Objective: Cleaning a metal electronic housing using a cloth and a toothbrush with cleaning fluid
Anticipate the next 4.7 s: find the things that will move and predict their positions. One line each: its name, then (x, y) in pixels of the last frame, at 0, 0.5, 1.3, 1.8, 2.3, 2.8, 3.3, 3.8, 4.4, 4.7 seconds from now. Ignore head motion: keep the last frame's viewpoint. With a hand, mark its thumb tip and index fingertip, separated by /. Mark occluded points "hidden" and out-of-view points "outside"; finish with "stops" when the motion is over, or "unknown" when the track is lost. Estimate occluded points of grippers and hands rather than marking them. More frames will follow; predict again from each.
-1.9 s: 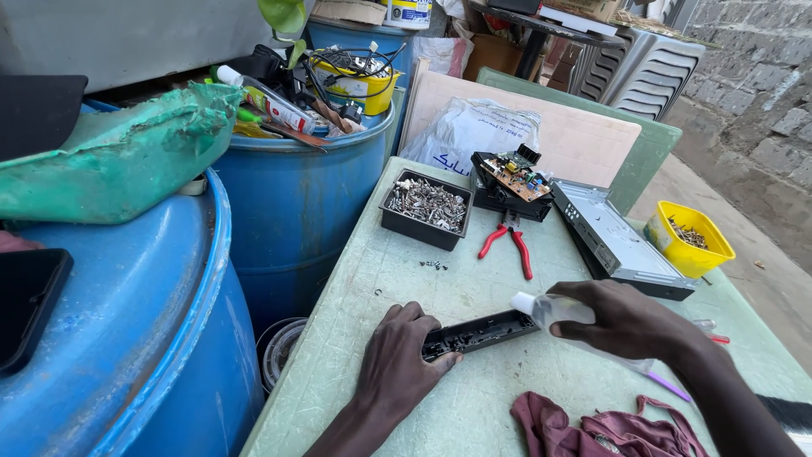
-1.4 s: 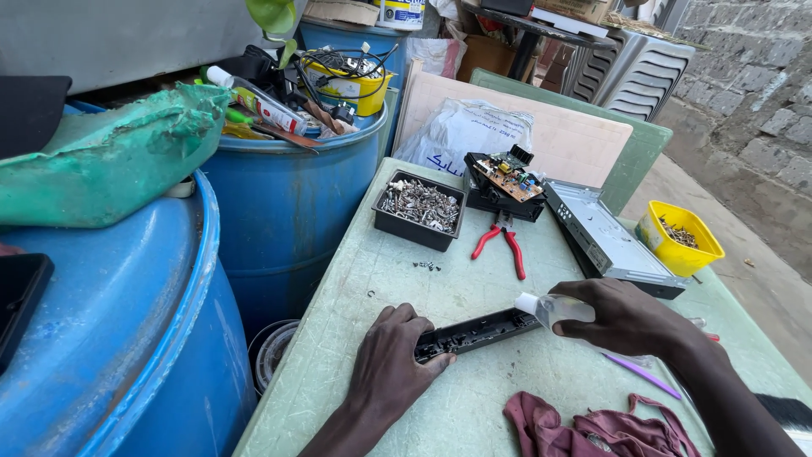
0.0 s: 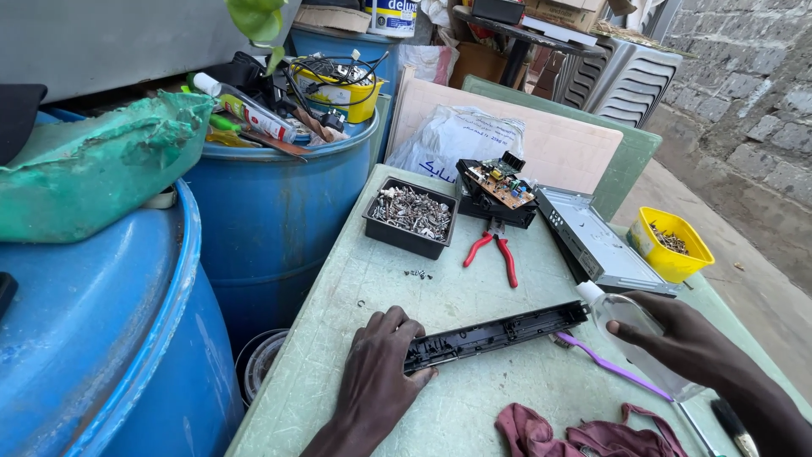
long black housing panel: (488, 335) (481, 332) (497, 326) (489, 337) (487, 330) (477, 355) (402, 410) (400, 416) stops
clear bottle with white cap: (638, 338) (508, 358) (478, 361) (564, 243) (541, 255) stops
purple toothbrush: (609, 364) (609, 364) (609, 364) (609, 364) (609, 364) (631, 377) outside outside outside outside
left hand: (435, 375)/(422, 335) (428, 386)/(425, 334) (428, 381)/(421, 338) (419, 376)/(421, 345) (429, 371)/(424, 335) (388, 397)/(400, 366) outside outside outside outside
right hand: (608, 321)/(603, 289) (491, 378)/(478, 335) (464, 381)/(454, 341) (560, 236)/(581, 222) (572, 263)/(587, 252) (622, 377)/(621, 369) outside/(514, 446) outside outside outside

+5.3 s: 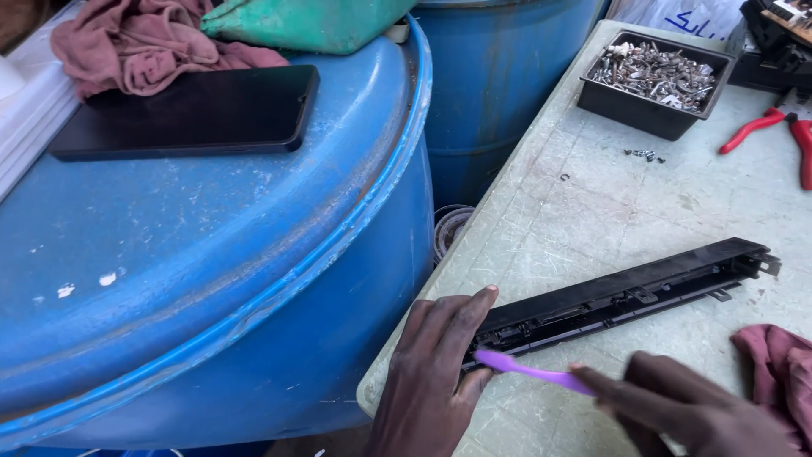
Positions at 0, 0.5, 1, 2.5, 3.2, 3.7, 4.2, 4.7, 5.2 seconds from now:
long black housing panel: (609, 300) (599, 297) (600, 298) (587, 300) (584, 296) (576, 300) (589, 292) (583, 293) (575, 292)
purple toothbrush: (568, 380) (580, 353) (567, 353) (675, 332) (802, 282) (775, 281) (733, 278) (727, 275) (762, 271)
left hand: (496, 379)/(494, 284) (489, 377)/(485, 282) (482, 372)/(479, 282) (482, 375)/(481, 311) (473, 372)/(482, 316) (471, 369)/(481, 312) (473, 371)/(485, 314) (469, 369)/(482, 311) (468, 365)/(476, 303)
right hand: (619, 438)/(570, 359) (618, 379)/(570, 341) (603, 375)/(556, 337) (739, 366)/(686, 318) outside/(781, 287) outside/(774, 273) (794, 287)/(747, 266) (773, 287)/(731, 260) (789, 299)/(764, 264)

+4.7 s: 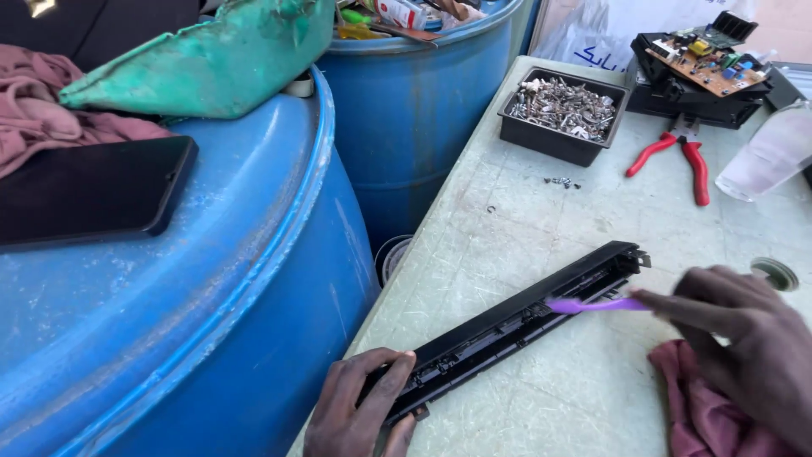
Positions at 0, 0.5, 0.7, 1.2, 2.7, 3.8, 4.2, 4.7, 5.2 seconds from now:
long black housing panel: (510, 326) (504, 325) (496, 326) (532, 319) (589, 269) (579, 267) (576, 262) (574, 265) (555, 270)
purple toothbrush: (627, 303) (653, 298) (677, 289) (668, 297) (708, 297) (661, 277) (644, 269) (699, 265) (734, 274)
left hand: (408, 418)/(414, 356) (408, 413)/(408, 349) (407, 422)/(407, 345) (552, 296)/(520, 278) (490, 318)/(474, 219) (494, 317)/(494, 274) (491, 318)/(492, 276) (486, 317)/(487, 271) (477, 316)/(475, 273)
right hand: (677, 303)/(640, 280) (690, 314)/(666, 283) (704, 307)/(681, 278) (696, 325)/(666, 293) (708, 288)/(711, 270) (697, 296)/(670, 267) (705, 297)/(653, 265) (741, 291)/(706, 261) (776, 308)/(737, 274)

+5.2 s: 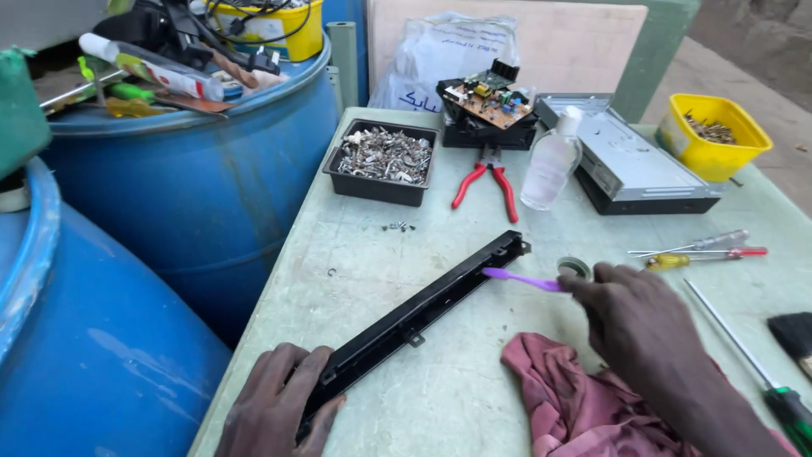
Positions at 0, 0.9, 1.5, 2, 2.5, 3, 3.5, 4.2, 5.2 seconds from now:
long black housing panel: (409, 321) (409, 316) (452, 294) (488, 285) stops
purple toothbrush: (548, 284) (480, 339) (471, 352) (490, 313) (471, 332) (505, 313) (511, 321) (489, 317) (463, 348)
left hand: (340, 397)/(330, 350) (339, 398)/(329, 345) (393, 374)/(383, 332) (424, 354)/(417, 315) (426, 355)/(417, 314) (428, 357)/(417, 315) (426, 353)/(412, 306) (420, 351)/(412, 310) (412, 350)/(395, 282)
right hand: (582, 308)/(551, 283) (504, 351)/(494, 337) (503, 370)/(489, 359) (516, 323)/(490, 307) (505, 340)/(481, 311) (533, 330)/(507, 313) (537, 345)/(520, 316) (508, 341)/(497, 315) (498, 363)/(478, 343)

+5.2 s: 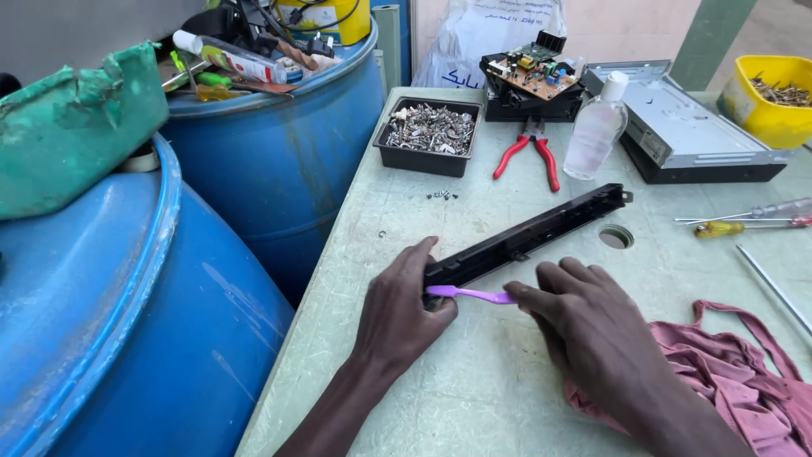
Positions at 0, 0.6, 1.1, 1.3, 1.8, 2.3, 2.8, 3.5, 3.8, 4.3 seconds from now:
long black housing panel: (520, 240) (510, 239) (522, 243) (520, 242) (521, 248) (523, 246) (540, 249) (523, 125) (541, 116) (524, 120)
purple toothbrush: (497, 297) (513, 286) (491, 314) (482, 330) (453, 337) (472, 341) (464, 333) (442, 338) (419, 320) (408, 320)
left hand: (450, 299)/(436, 238) (452, 297)/(445, 263) (446, 309)/(453, 248) (442, 302)/(448, 246) (438, 304)/(448, 252) (446, 301)/(449, 242) (454, 253)/(453, 245) (397, 219)/(417, 207) (396, 222)/(413, 207) (392, 220)/(410, 207)
right hand: (529, 309)/(511, 293) (534, 300)/(528, 282) (509, 323)/(492, 315) (492, 339)/(495, 364) (465, 354)/(485, 381) (488, 356)/(486, 375) (471, 353)/(470, 360) (448, 368)/(451, 335) (427, 360)/(419, 322) (418, 361)/(405, 317)

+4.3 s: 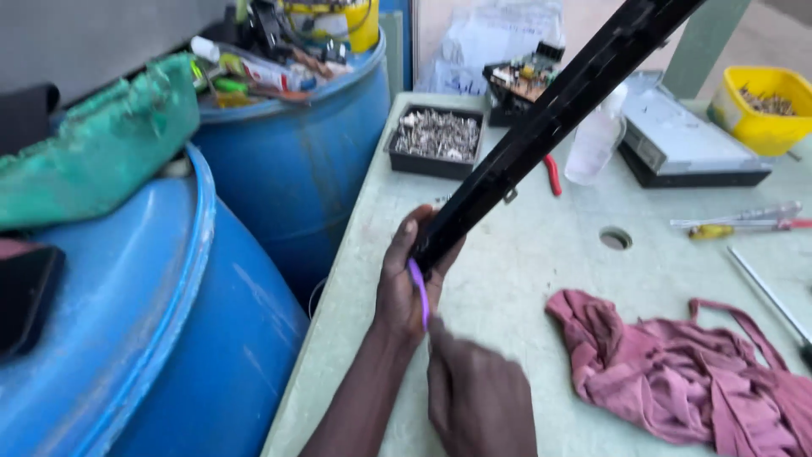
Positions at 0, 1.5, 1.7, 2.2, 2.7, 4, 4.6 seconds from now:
long black housing panel: (539, 128) (525, 126) (514, 151) (507, 161) (512, 158) (489, 157) (472, 145)
purple toothbrush: (426, 317) (424, 308) (452, 309) (504, 222) (489, 224) (508, 187) (456, 263)
right hand: (437, 356)/(423, 314) (439, 341)/(424, 321) (462, 335)/(451, 307) (520, 226)/(509, 217) (500, 237)/(487, 219) (515, 193)/(510, 183) (470, 266)/(465, 262)

